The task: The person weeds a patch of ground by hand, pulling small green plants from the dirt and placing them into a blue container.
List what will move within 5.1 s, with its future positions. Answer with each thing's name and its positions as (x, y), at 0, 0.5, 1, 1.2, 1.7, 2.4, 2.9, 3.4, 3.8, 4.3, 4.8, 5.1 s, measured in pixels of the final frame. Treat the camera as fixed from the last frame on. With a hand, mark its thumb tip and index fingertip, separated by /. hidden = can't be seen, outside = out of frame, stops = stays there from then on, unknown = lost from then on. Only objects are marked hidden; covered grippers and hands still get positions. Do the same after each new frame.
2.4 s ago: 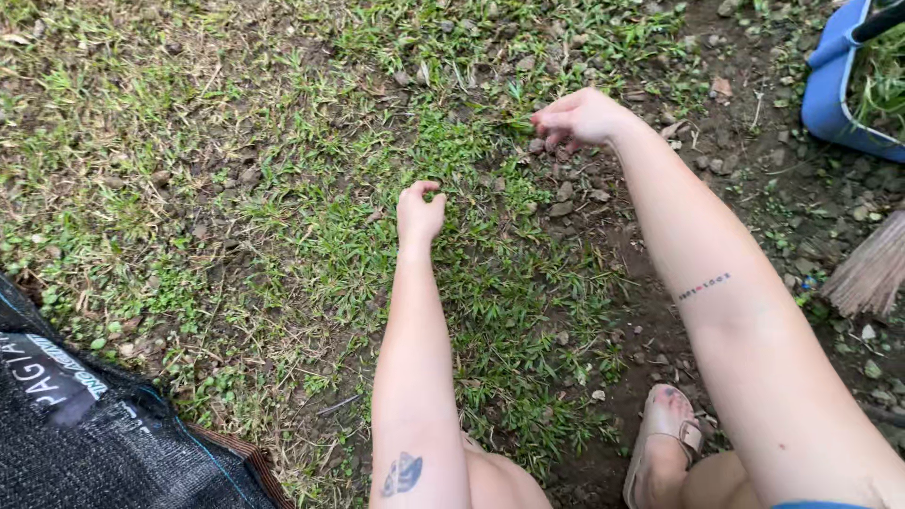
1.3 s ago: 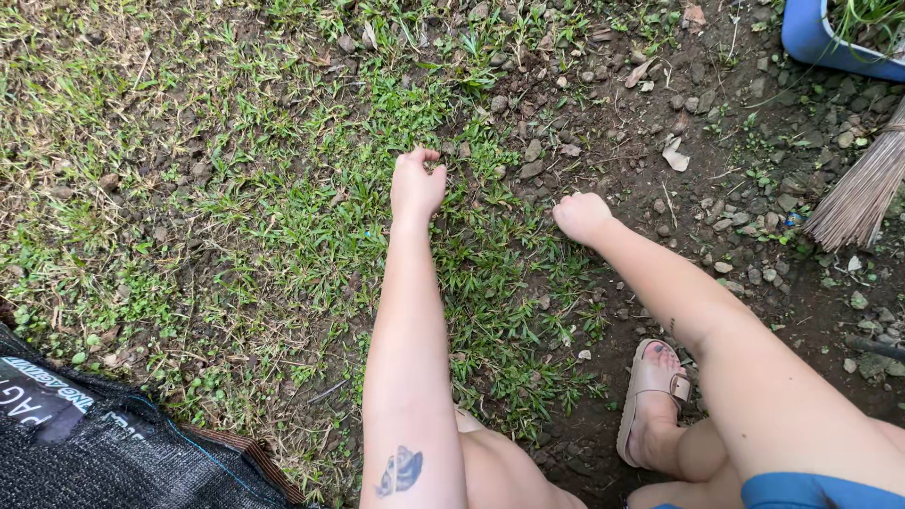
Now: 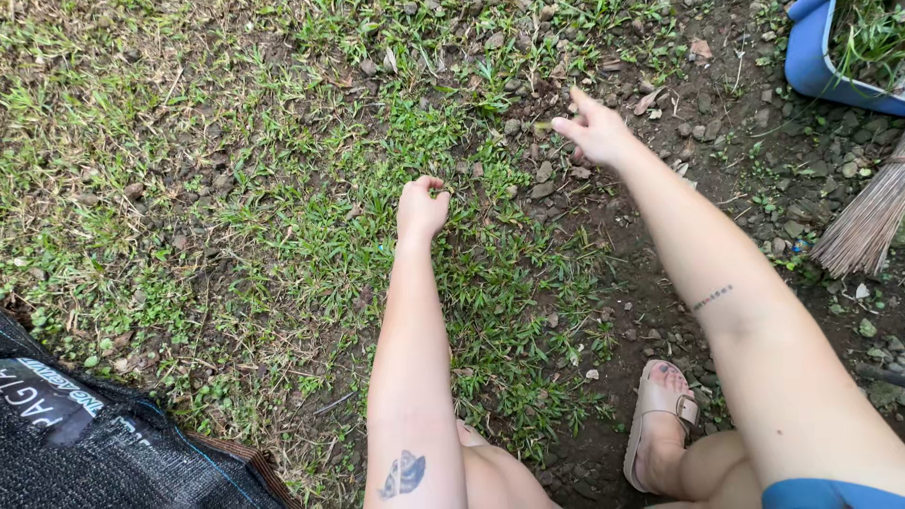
left hand: (444, 195)/(437, 186) (434, 198)/(428, 188) (431, 199)/(424, 188) (437, 198)/(432, 188) (448, 196)/(439, 187) (459, 175)/(447, 161) (451, 84)/(440, 73) (469, 63)/(454, 51) (504, 62)/(487, 52) (488, 50)/(486, 56) (463, 43)/(461, 42) (429, 30)/(420, 40)
right hand: (555, 131)/(567, 103) (575, 243)/(587, 234) (603, 209)/(604, 211) (600, 166)/(611, 165) (564, 135)/(577, 135) (502, 130)/(501, 121) (543, 99)/(544, 91) (573, 79)/(582, 58) (556, 88)/(564, 57) (574, 111)/(582, 82) (578, 111)/(583, 82) (581, 86)/(586, 58)

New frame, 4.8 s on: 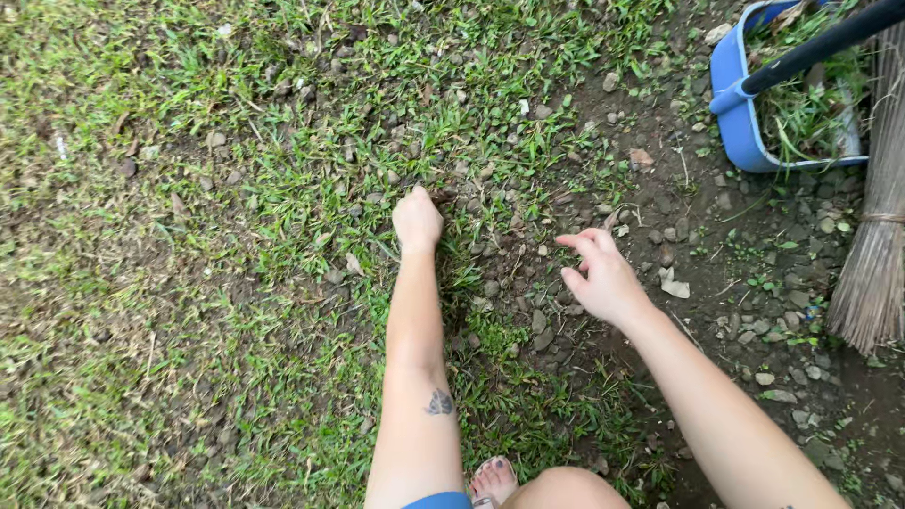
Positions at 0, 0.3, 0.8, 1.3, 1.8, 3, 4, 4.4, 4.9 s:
leafy weed tuft: hidden hidden hidden hidden hidden hidden (446, 254) (438, 317) (434, 322)
left hand: (424, 203)/(422, 202) (389, 207)/(384, 217) (479, 239)/(454, 236) (403, 237)/(387, 232) (462, 234)/(449, 221) (472, 226)/(454, 219) (459, 252)/(448, 249) (422, 283)/(410, 277) (496, 233)/(478, 219)
right hand: (564, 274)/(560, 242) (561, 254)/(556, 223) (578, 280)/(570, 250) (574, 290)/(564, 261) (546, 300)/(536, 273) (547, 291)/(535, 264) (545, 289)/(534, 264) (543, 283)/(530, 261) (552, 285)/(539, 262)

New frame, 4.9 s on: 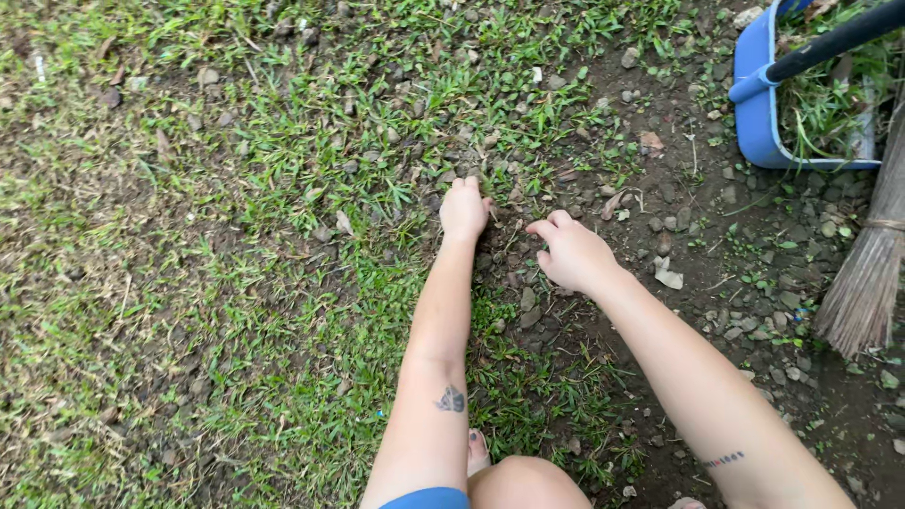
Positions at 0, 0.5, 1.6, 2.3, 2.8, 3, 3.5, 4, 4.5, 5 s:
left hand: (489, 202)/(472, 186) (407, 201)/(402, 190) (427, 218)/(418, 213) (354, 324)/(341, 312) (378, 333)/(371, 330) (369, 325)/(360, 323) (367, 334)/(351, 313) (373, 334)/(359, 315) (387, 325)/(374, 305) (388, 326)/(378, 306)
right hand: (542, 255)/(531, 231) (546, 242)/(536, 220) (501, 211)/(486, 202) (467, 216)/(468, 209) (488, 173)/(495, 173) (494, 159)/(497, 159) (453, 217)/(445, 203) (462, 197)/(468, 194) (455, 198)/(455, 193) (462, 208)/(462, 206)

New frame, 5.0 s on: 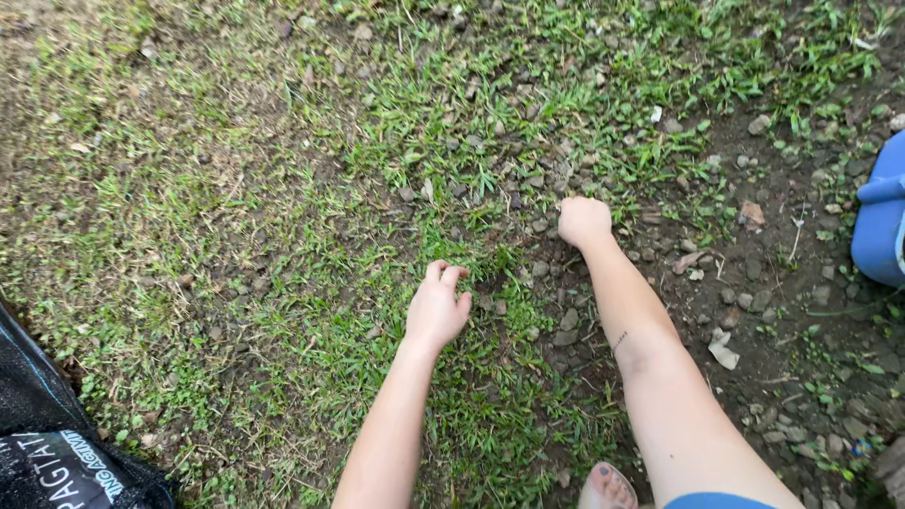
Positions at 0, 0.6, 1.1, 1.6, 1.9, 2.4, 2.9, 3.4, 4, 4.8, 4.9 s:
left hand: (468, 297)/(465, 276) (500, 301)/(496, 276) (497, 312)/(492, 288) (498, 316)/(493, 292) (504, 317)/(499, 293) (503, 319)/(500, 296) (518, 315)/(512, 292) (518, 327)/(512, 302) stops
right hand: (570, 219)/(571, 217) (666, 217)/(678, 220) (607, 218)/(608, 202) (597, 218)/(605, 219) (587, 225)/(587, 208) (591, 212)/(595, 209) (634, 217)/(634, 212) (596, 227)/(587, 208) (594, 226)/(601, 221) (716, 211)/(727, 217) (697, 221)/(708, 223)

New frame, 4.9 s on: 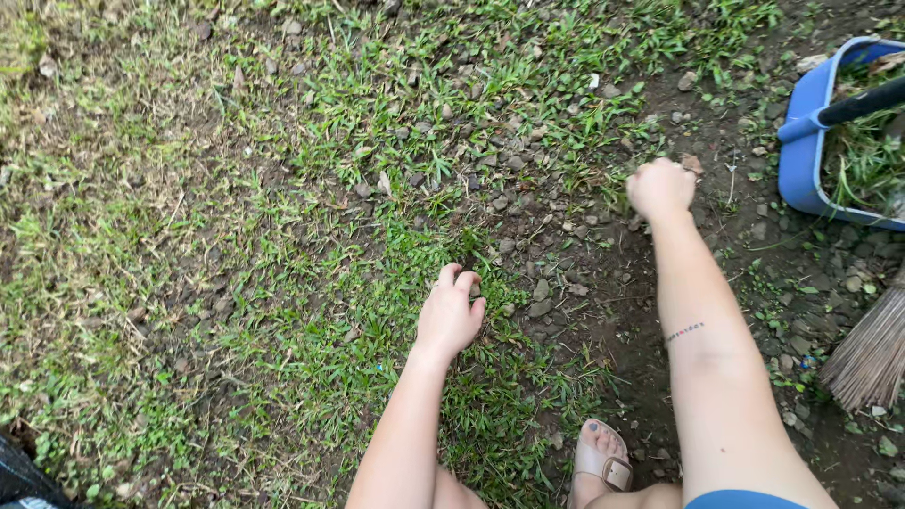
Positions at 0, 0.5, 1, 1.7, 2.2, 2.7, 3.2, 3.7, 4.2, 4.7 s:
small green weed clump: hidden hidden hidden hidden hidden hidden (580, 147) (591, 157) (622, 183) (647, 182)
left hand: (481, 301)/(475, 280) (471, 302)/(464, 280) (475, 301)/(470, 281) (477, 301)/(471, 278) (484, 299)/(479, 280) (461, 306)/(453, 286) (471, 306)/(465, 286) (472, 305)/(468, 286) (478, 304)/(472, 285) (454, 304)/(447, 285)
right hand: (634, 178)/(644, 179) (568, 202)/(580, 200) (562, 200)/(565, 200) (611, 204)/(614, 207) (627, 207)/(631, 196) (550, 188)/(582, 174) (566, 179)/(574, 174) (578, 186)/(580, 184) (635, 202)/(661, 187) (582, 196)/(575, 170)

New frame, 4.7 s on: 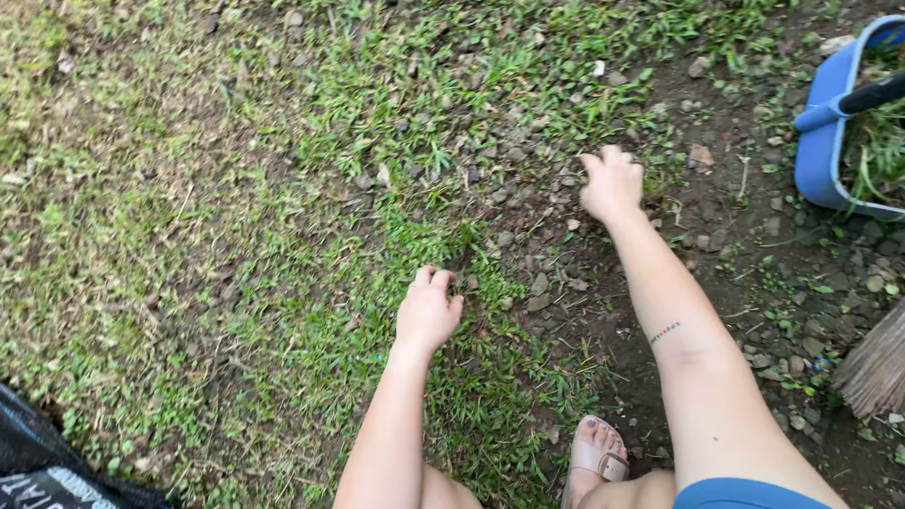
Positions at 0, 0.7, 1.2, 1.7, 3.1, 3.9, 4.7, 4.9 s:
green grass tuft with roots: (467, 238) (500, 225) (655, 167) stops
left hand: (460, 300)/(453, 280) (421, 297)/(412, 278) (442, 292)/(432, 270) (442, 292)/(433, 271) (463, 296)/(454, 275) stops
right hand: (589, 187)/(582, 160) (549, 206)/(536, 203) (468, 239)/(478, 211) (553, 184)/(575, 159) (549, 234)/(543, 232) (549, 233)/(561, 198) (533, 233)/(536, 230) (529, 240)/(535, 238)

